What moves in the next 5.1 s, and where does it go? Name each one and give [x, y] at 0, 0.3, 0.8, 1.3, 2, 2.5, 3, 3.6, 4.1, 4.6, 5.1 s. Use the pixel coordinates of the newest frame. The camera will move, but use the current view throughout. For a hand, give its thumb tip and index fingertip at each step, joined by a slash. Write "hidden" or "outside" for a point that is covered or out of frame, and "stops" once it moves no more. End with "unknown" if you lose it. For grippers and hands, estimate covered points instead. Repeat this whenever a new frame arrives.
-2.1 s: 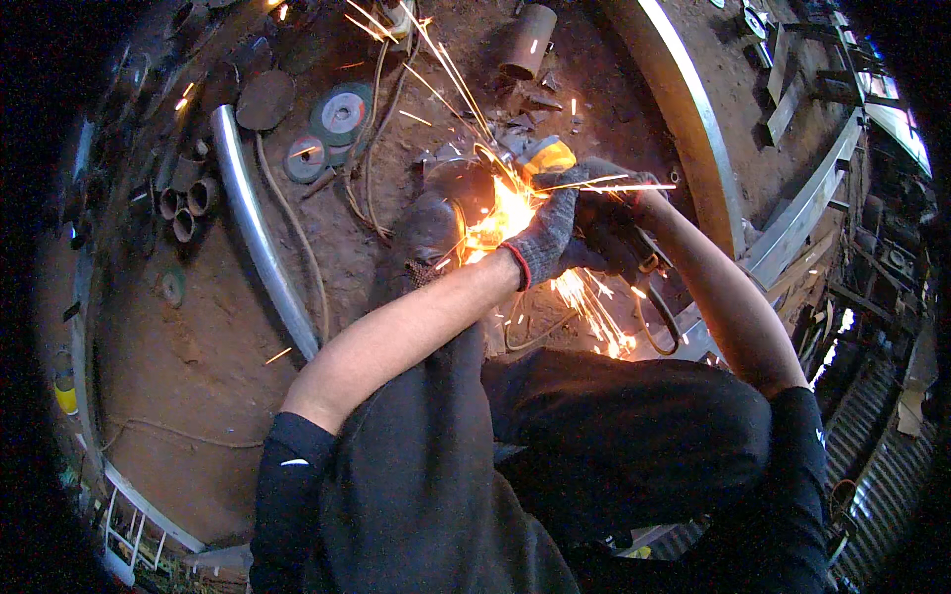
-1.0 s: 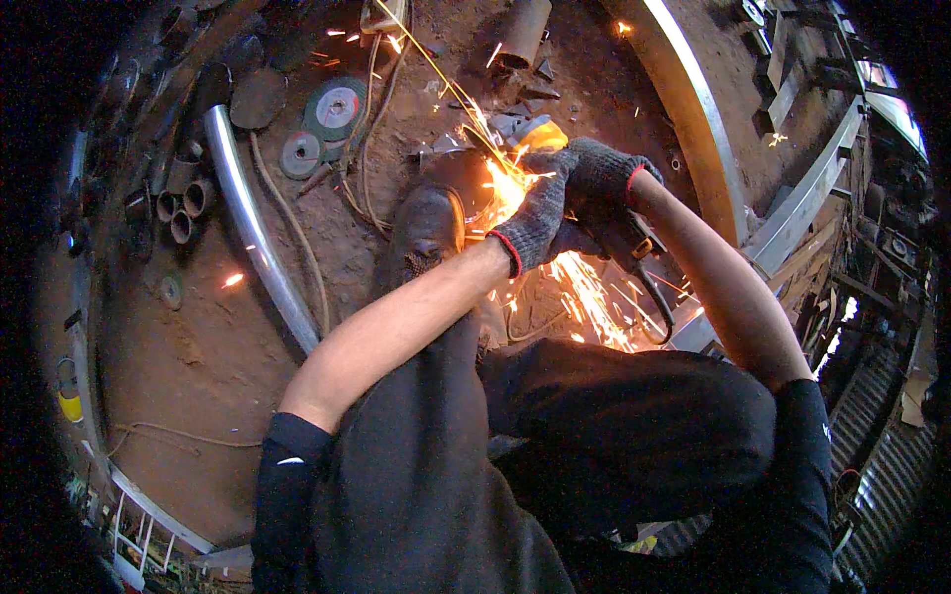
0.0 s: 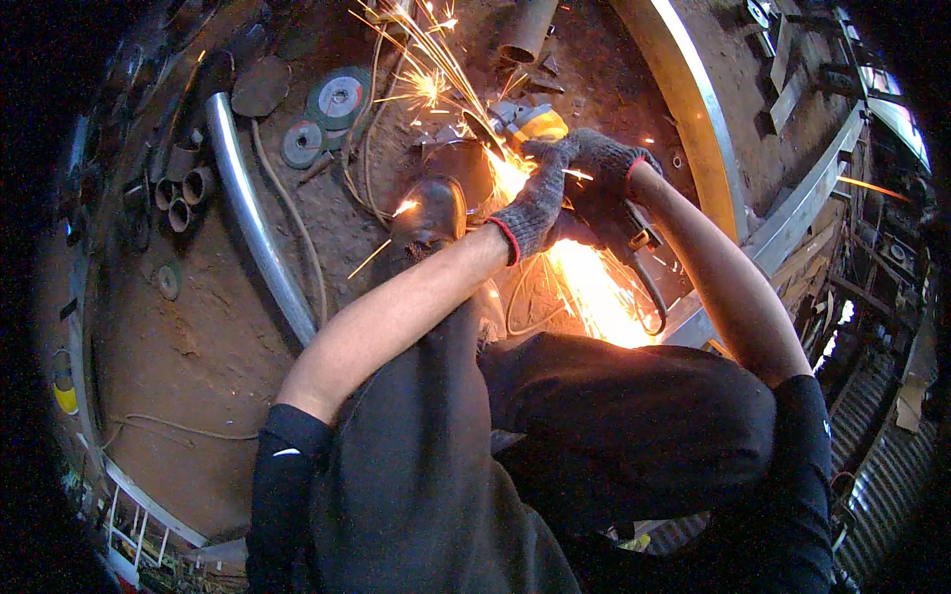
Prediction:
yellow and black angle grinder: [553, 140] [566, 153] [557, 144] [546, 132] [547, 131] [572, 172] [570, 164] [568, 155] stops
left hand: [565, 137]/[605, 163] [574, 144]/[618, 175] [570, 139]/[607, 162] [551, 128]/[584, 148] [555, 129]/[588, 150] [590, 167]/[634, 194] [581, 161]/[618, 185] [575, 149]/[614, 169] [578, 147]/[615, 173] stops
right hand: [538, 175]/[536, 164] [556, 189]/[560, 184] [551, 178]/[533, 162] [543, 175]/[535, 160] [544, 165]/[536, 154] [572, 206]/[576, 194] [566, 205]/[559, 185] [554, 198]/[540, 175] [561, 191]/[550, 174] [554, 190]/[547, 169] [560, 197]/[552, 180]

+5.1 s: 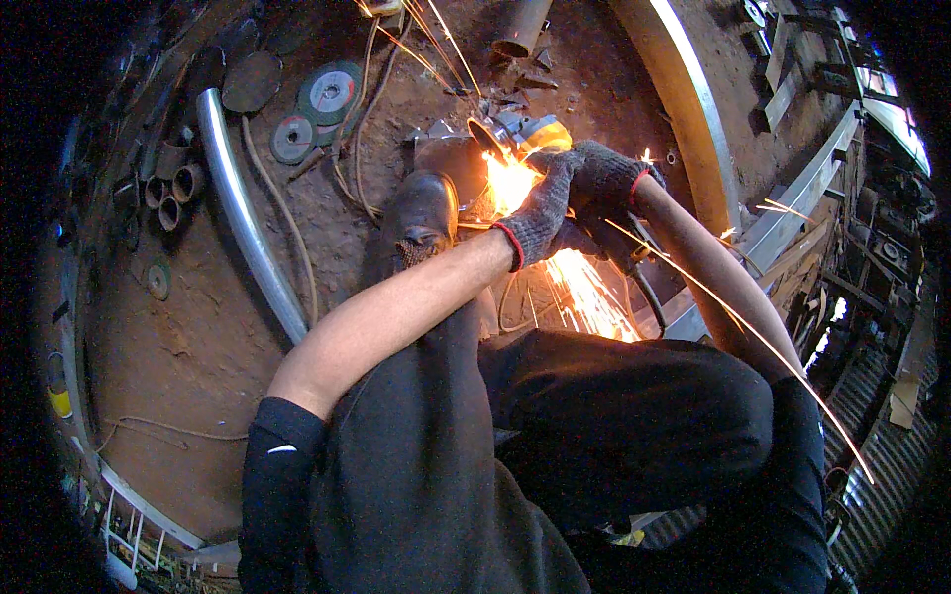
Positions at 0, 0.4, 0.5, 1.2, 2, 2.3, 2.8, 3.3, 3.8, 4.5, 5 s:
left hand: [574, 146]/[616, 173] [576, 148]/[617, 176] [571, 144]/[614, 172] [577, 151]/[613, 174] [558, 140]/[598, 166] [564, 137]/[599, 158] [570, 143]/[614, 166] [572, 150]/[611, 172] [566, 149]/[609, 175] [570, 152]/[603, 177] [569, 158]/[599, 181]

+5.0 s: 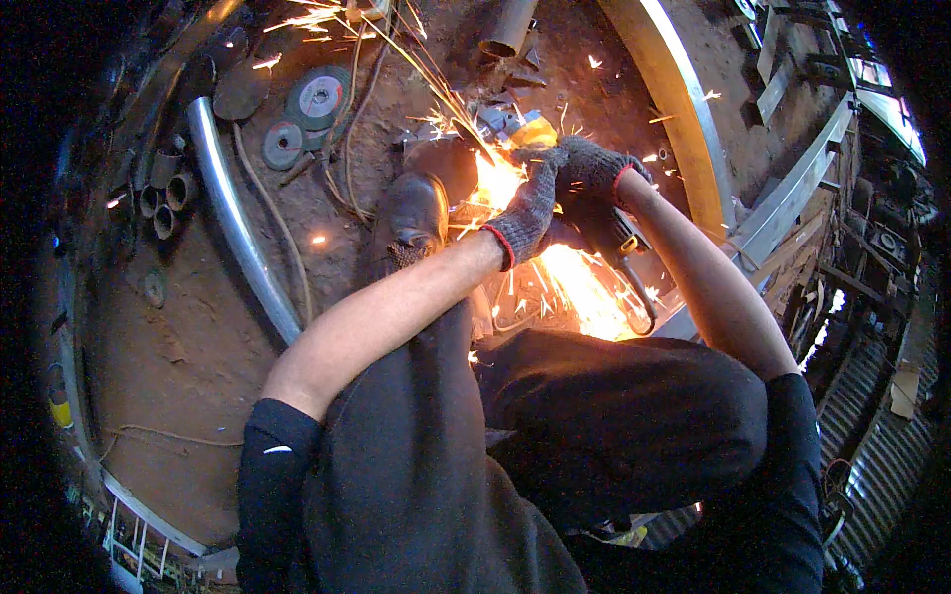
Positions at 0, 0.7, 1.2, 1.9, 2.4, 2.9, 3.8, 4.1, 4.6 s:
yellow and black angle grinder: [544, 148] [546, 149] [544, 149] [542, 145] [532, 133] [533, 137] [536, 137] stops
left hand: [558, 154]/[589, 177] [555, 146]/[590, 167] [563, 155]/[592, 171] [561, 145]/[591, 165] [542, 138]/[570, 157] [531, 134]/[566, 158] [541, 135]/[570, 159] [540, 137]/[568, 159] [558, 146]/[576, 166]
right hand: [547, 195]/[539, 179] [556, 200]/[542, 178] [545, 196]/[533, 175] [541, 185]/[533, 166] [513, 165]/[512, 155] [518, 168]/[524, 163] [522, 182]/[529, 167] stops

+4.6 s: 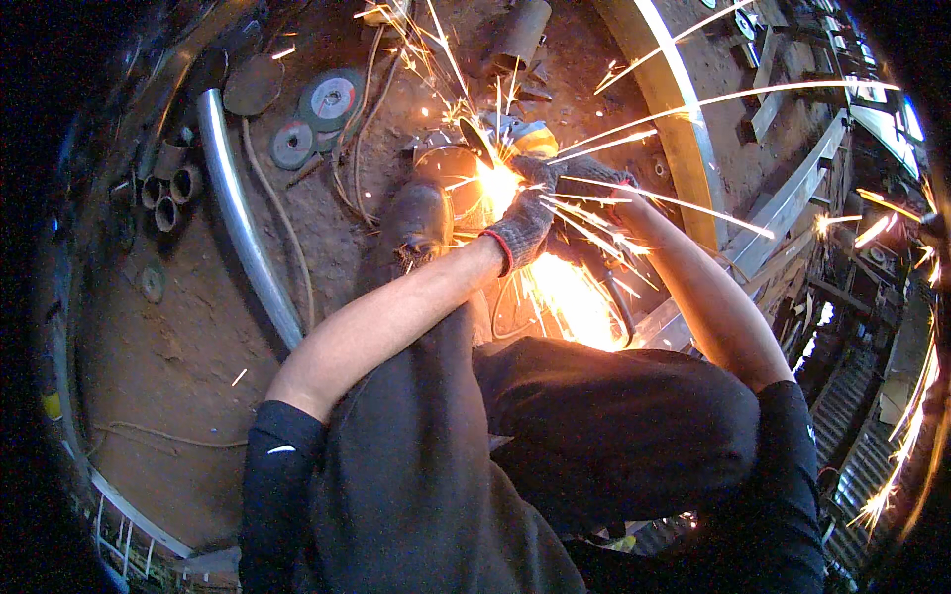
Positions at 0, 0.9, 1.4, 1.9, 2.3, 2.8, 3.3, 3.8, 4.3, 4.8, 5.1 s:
left hand: [566, 162]/[580, 181] [550, 147]/[575, 170] [553, 149]/[582, 169] [557, 147]/[589, 168] [542, 142]/[578, 156] [540, 145]/[581, 163] [556, 160]/[601, 188] [551, 156]/[585, 170] [549, 154]/[584, 169] [544, 184]/[554, 185] [543, 186]/[556, 196]
right hand: [530, 193]/[529, 178] [527, 187]/[528, 174] [543, 200]/[538, 181] [531, 174]/[526, 172] [538, 184]/[533, 174] [528, 174]/[532, 177] [550, 202]/[542, 190] [538, 194]/[539, 181] [535, 191]/[540, 178] [523, 176]/[530, 155] [521, 195]/[528, 178]

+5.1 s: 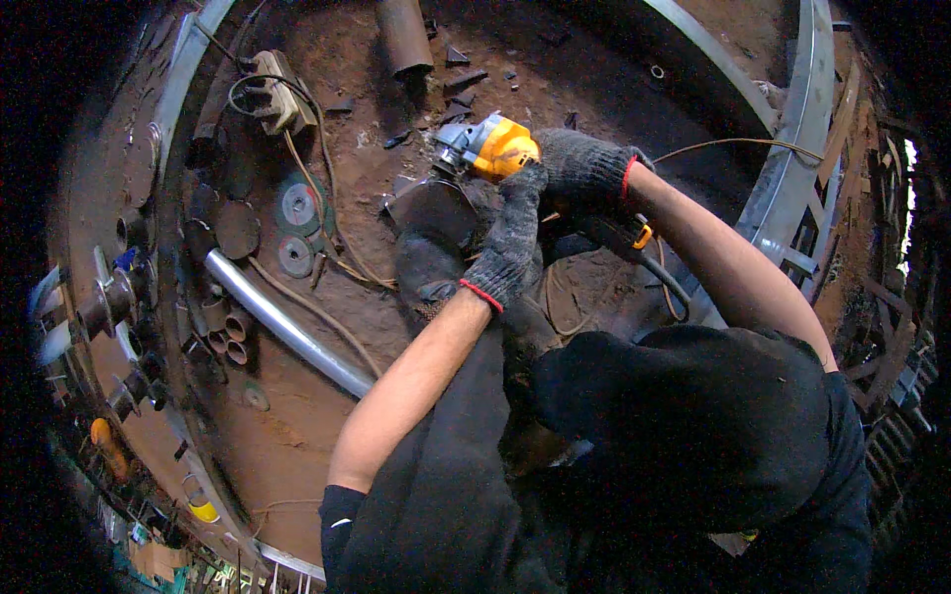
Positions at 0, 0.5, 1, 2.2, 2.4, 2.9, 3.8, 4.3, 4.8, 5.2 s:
yellow and black angle grinder: [520, 154] [530, 161] [527, 161] [525, 152] [529, 154] [535, 159] [541, 154] [540, 158] [536, 154] [528, 151]
left hand: [532, 171]/[557, 168] [540, 168]/[572, 168] [538, 165]/[581, 177] [531, 153]/[581, 163] [542, 156]/[579, 161] [547, 160]/[593, 167] [553, 158]/[601, 162] [544, 161]/[591, 163] [538, 158]/[582, 159] [532, 155]/[580, 158]
right hand: [516, 191]/[520, 164] [523, 195]/[524, 173] [525, 199]/[526, 180] [529, 189]/[531, 168] [531, 189]/[538, 170] [549, 192]/[556, 172] [548, 189]/[554, 169] [550, 192]/[560, 175] [552, 190]/[552, 170] [539, 197]/[534, 171]

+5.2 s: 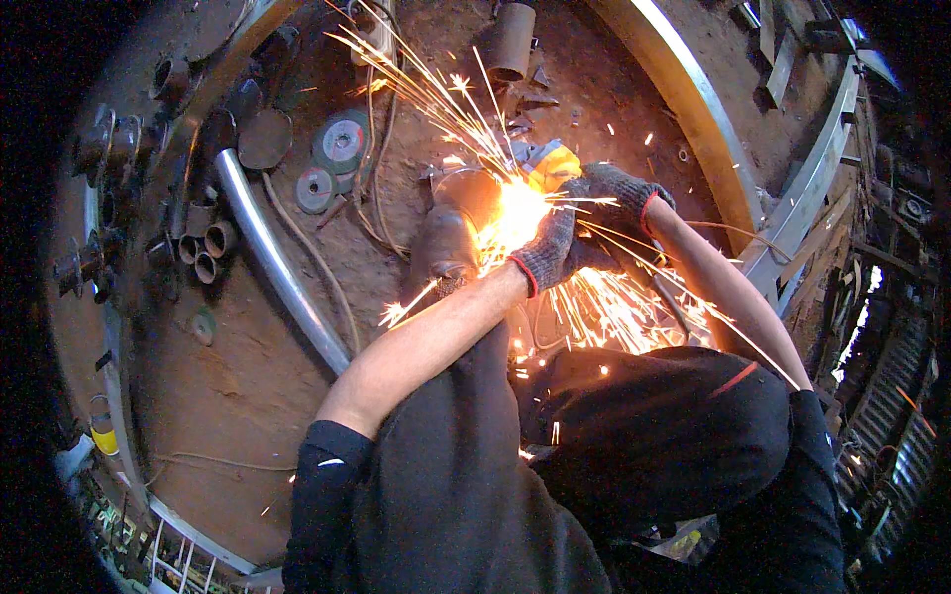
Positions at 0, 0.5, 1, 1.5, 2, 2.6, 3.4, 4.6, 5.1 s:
left hand: [577, 179]/[608, 196] [574, 177]/[609, 196] [575, 175]/[607, 192] [571, 175]/[604, 189] [572, 176]/[609, 197] [569, 179]/[600, 193] [572, 171]/[609, 184] [560, 160]/[597, 171] [563, 159]/[603, 170]

